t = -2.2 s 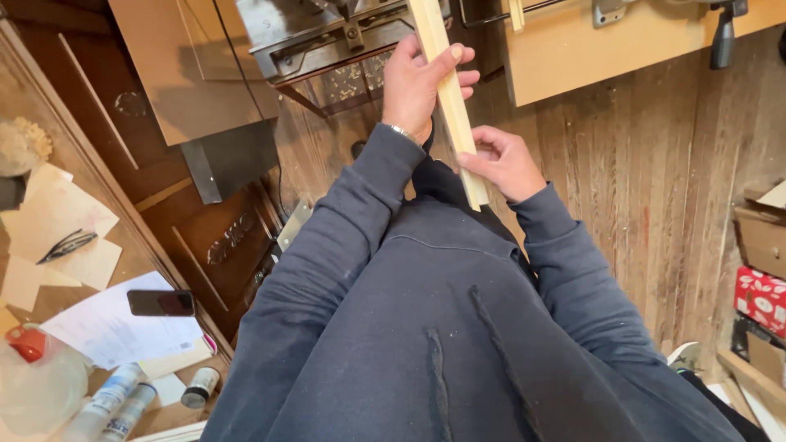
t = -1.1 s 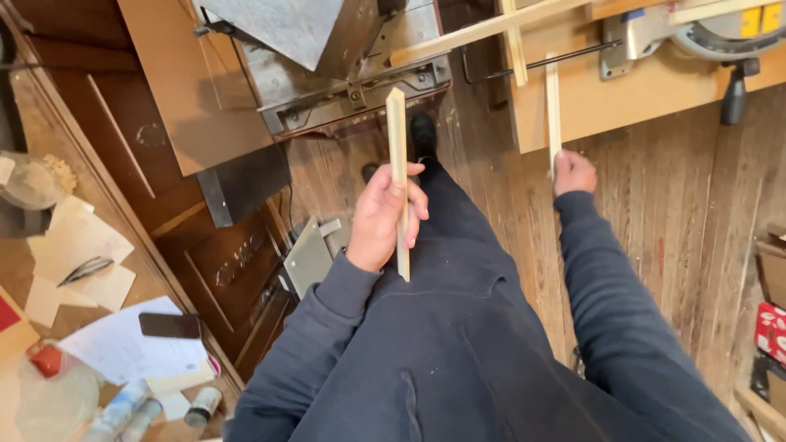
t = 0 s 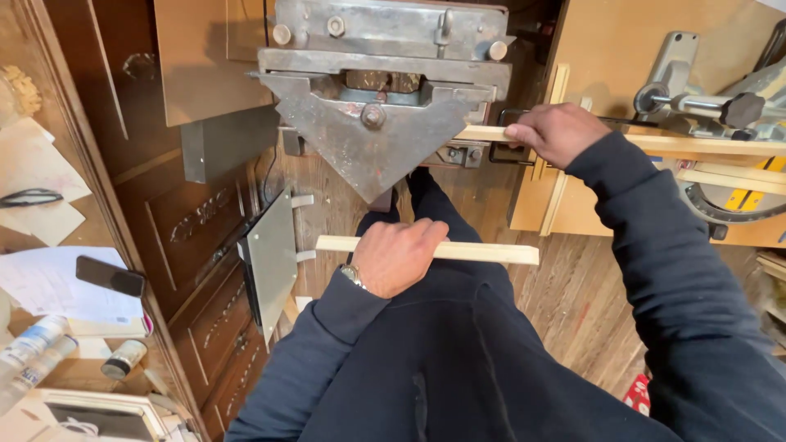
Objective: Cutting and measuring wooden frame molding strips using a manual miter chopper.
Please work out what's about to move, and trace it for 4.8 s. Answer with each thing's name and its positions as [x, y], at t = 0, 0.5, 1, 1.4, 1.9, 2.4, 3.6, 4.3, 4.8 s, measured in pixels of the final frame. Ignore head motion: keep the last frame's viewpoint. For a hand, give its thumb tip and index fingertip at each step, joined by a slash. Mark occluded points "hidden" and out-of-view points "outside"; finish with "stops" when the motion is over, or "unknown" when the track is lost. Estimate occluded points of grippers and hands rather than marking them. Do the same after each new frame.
short mitered wooden molding strip: [427, 249] [447, 220] [444, 176] [448, 177] [455, 162] [448, 165] [454, 165] stops
long wooden molding strip: [626, 142] [625, 143] [630, 151] [633, 157] [641, 164] [641, 173] [634, 179] [623, 172] [635, 174]
left hand: [441, 239]/[431, 238] [448, 209]/[461, 181] [444, 166]/[458, 131] [447, 166]/[456, 139] [452, 155]/[449, 140] [454, 151]/[451, 145] [459, 155]/[454, 150] [458, 153]/[453, 148] [459, 150]/[454, 140]
right hand: [509, 130]/[518, 135] [508, 142]/[519, 132] [503, 134]/[506, 133] [496, 132]/[506, 135] [505, 134]/[508, 132] [501, 131]/[499, 129] [503, 135]/[500, 132] [498, 133]/[504, 131] [499, 131]/[506, 127]

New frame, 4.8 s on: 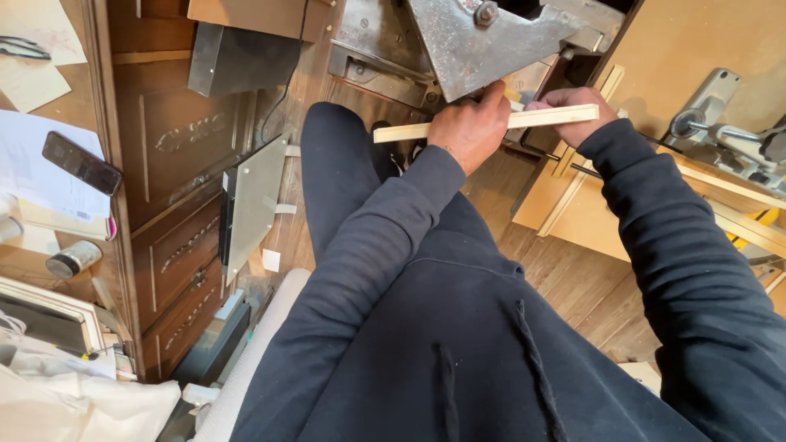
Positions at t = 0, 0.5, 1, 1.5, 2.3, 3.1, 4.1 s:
short mitered wooden molding strip: [486, 124] [487, 123] [490, 123] [491, 115] [439, 217] [350, 225] [372, 193]
long wooden molding strip: [669, 163] [670, 162] [672, 166] [676, 160] [636, 172] [567, 221] [616, 221]
small wooden offcut: hidden hidden hidden hidden [500, 92] [500, 92] [546, 77]
left hand: [495, 116]/[492, 105] [495, 114]/[491, 106] [497, 117]/[494, 107] [498, 115]/[496, 108] [447, 193]/[452, 189] [373, 205]/[372, 186] [376, 182]/[386, 169]
right hand: [533, 110]/[537, 111] [531, 107]/[534, 111] [533, 107]/[538, 115] [541, 110]/[532, 105] [541, 159]/[564, 145] [461, 193]/[477, 188] [545, 82]/[559, 74]

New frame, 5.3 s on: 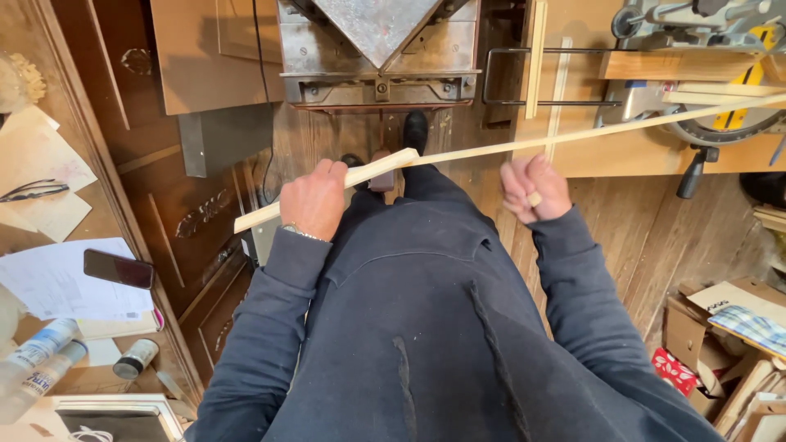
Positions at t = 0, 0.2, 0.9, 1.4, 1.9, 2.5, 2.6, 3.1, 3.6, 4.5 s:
short mitered wooden molding strip: [327, 190] [328, 191] [174, 85] [181, 63] [188, 62] [210, 51] [208, 46] [229, 57] [238, 49] [229, 52]
long wooden molding strip: [565, 138] [564, 144] [476, 47] [454, 38] [420, 14] [403, 20] [394, 25] [394, 25] [409, 29] [340, 44]
small wooden offcut: [534, 198] [548, 201] [521, 77] hidden hidden hidden hidden hidden hidden hidden
left hand: [335, 180]/[337, 179] [337, 180]/[337, 181] [181, 70]/[189, 61] [192, 51]/[204, 50] [201, 50]/[214, 38] [227, 43]/[230, 42] [230, 40]/[231, 39] [246, 52]/[248, 47] [240, 53]/[244, 54] [147, 79]/[126, 57]
right hand: [545, 153]/[531, 188] [565, 160]/[539, 159] [537, 33]/[521, 45] [534, 35]/[525, 54] [399, 47]/[413, 42] [288, 100]/[289, 85] [288, 96]/[288, 80] [278, 83]/[273, 45] [300, 52]/[295, 37] [298, 66]/[300, 37]

